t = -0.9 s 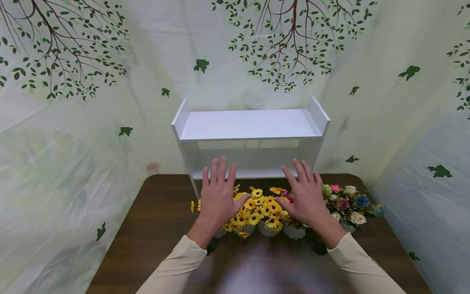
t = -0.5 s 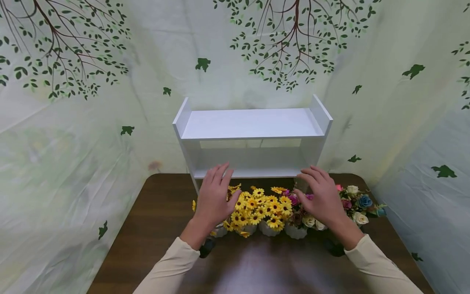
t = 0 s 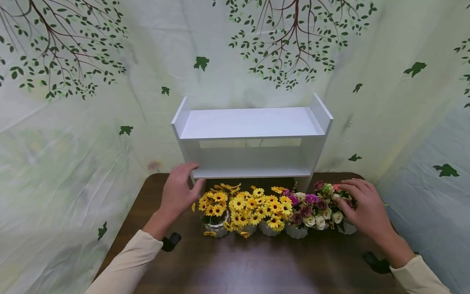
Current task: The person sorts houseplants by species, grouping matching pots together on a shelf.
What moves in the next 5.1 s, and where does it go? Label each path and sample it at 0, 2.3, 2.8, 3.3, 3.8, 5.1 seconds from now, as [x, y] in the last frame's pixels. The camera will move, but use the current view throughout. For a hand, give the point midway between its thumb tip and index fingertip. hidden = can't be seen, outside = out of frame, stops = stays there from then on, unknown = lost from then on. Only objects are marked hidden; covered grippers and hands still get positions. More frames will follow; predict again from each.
white pot of blue, pink and cream roses: [350, 216] [349, 210] [350, 210] [375, 197] [409, 180] [363, 41]
left hand: [195, 172] [181, 141] stops
right hand: [330, 194] [344, 214] [345, 215] unknown

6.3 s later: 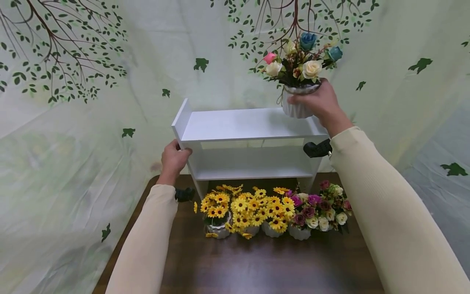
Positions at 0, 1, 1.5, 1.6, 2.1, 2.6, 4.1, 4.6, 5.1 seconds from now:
white pot of blue, pink and cream roses: [300, 78] [299, 86] [299, 89] stops
right hand: [288, 88] [289, 96] [291, 98] [290, 99] [297, 103] [358, 139] unknown

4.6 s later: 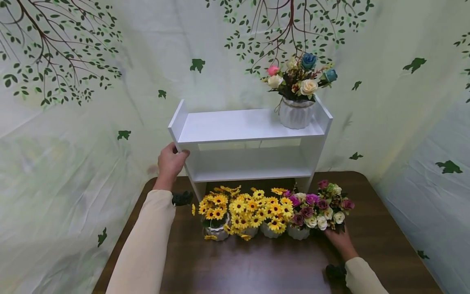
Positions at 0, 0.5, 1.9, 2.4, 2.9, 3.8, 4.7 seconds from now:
white pot of burgundy and cream roses: [329, 208] [330, 209] [378, 198] [370, 174] [361, 147] [271, 85] [243, 75]
right hand: [319, 219] [320, 218] [360, 222] unknown

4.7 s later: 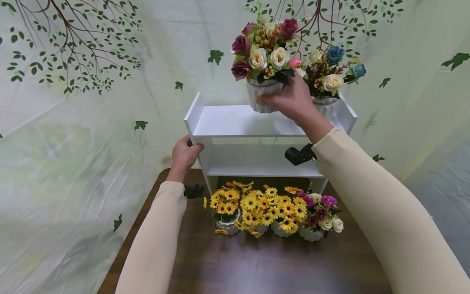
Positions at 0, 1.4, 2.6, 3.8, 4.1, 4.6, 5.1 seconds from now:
white pot of burgundy and cream roses: [265, 67] [265, 85] [275, 88] stops
white pot of magenta, mauve and cream roses: [316, 216] [316, 216] [316, 216] [317, 215] [317, 215] [318, 214] [328, 216]
right hand: [257, 84] [256, 98] [280, 122] unknown

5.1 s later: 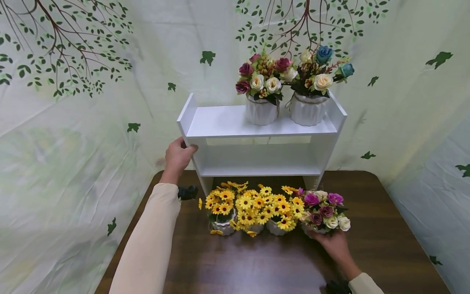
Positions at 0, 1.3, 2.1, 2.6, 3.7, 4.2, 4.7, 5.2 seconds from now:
white pot of magenta, mauve and cream roses: [322, 213] [328, 176] [261, 121] [228, 98] [213, 91] stops
right hand: [310, 220] [311, 187] [248, 140] [220, 116] [210, 107] [211, 106] [221, 119] [278, 182]

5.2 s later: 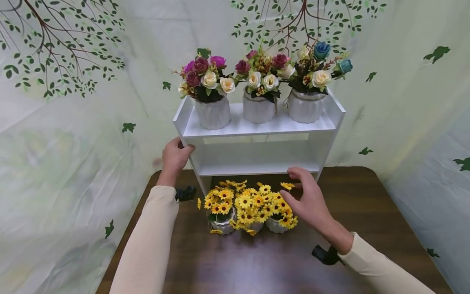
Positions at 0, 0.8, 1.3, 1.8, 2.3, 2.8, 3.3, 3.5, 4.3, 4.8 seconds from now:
white pot of yellow daisies: [280, 211] [280, 211] [287, 209] [286, 209] [303, 211] [326, 195] [304, 175] [300, 167] [305, 151] [306, 150]
right hand: [277, 181] [283, 222] [268, 214] [269, 214] [290, 216] [309, 201] [292, 183] [288, 176] [288, 153] [289, 149]

